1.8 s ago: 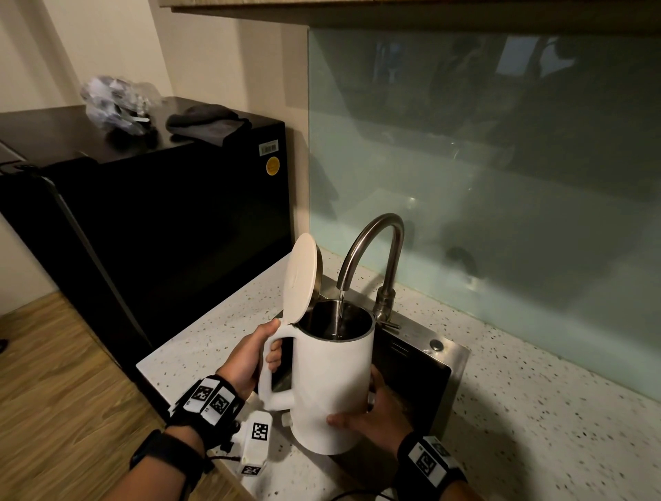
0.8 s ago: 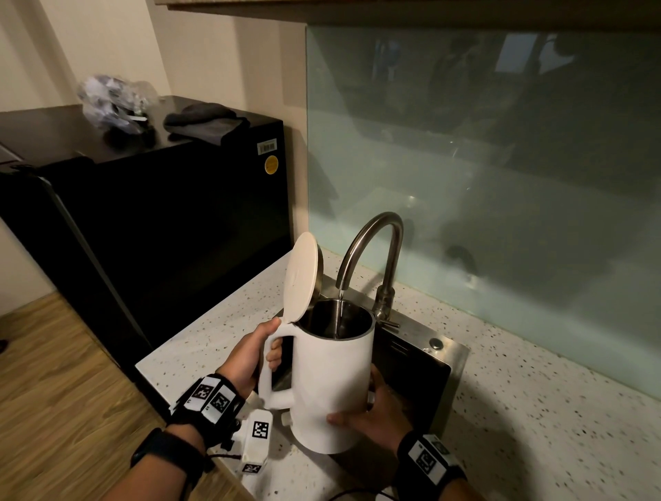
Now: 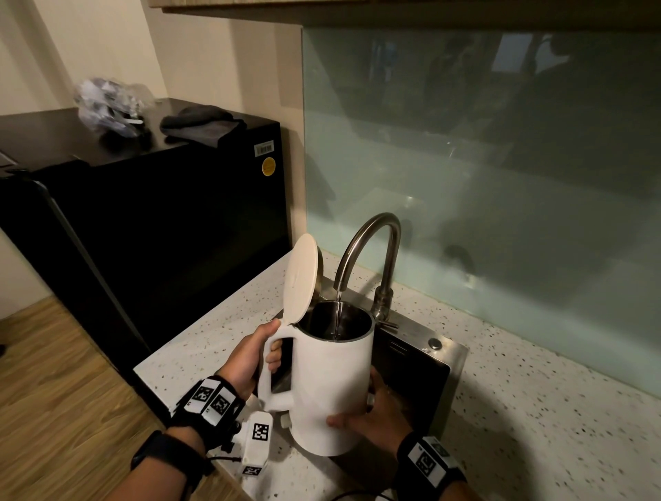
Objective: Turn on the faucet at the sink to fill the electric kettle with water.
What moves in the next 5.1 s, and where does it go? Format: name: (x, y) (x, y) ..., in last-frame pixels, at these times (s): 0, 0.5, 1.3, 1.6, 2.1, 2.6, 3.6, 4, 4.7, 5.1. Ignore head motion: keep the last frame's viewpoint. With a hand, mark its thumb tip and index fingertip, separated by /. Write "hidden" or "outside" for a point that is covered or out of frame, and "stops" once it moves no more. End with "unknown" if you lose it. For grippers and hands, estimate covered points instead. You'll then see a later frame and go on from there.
right hand: (328, 427)/(359, 364) (326, 426)/(359, 363) (327, 427)/(357, 364) (329, 408)/(356, 361) stops

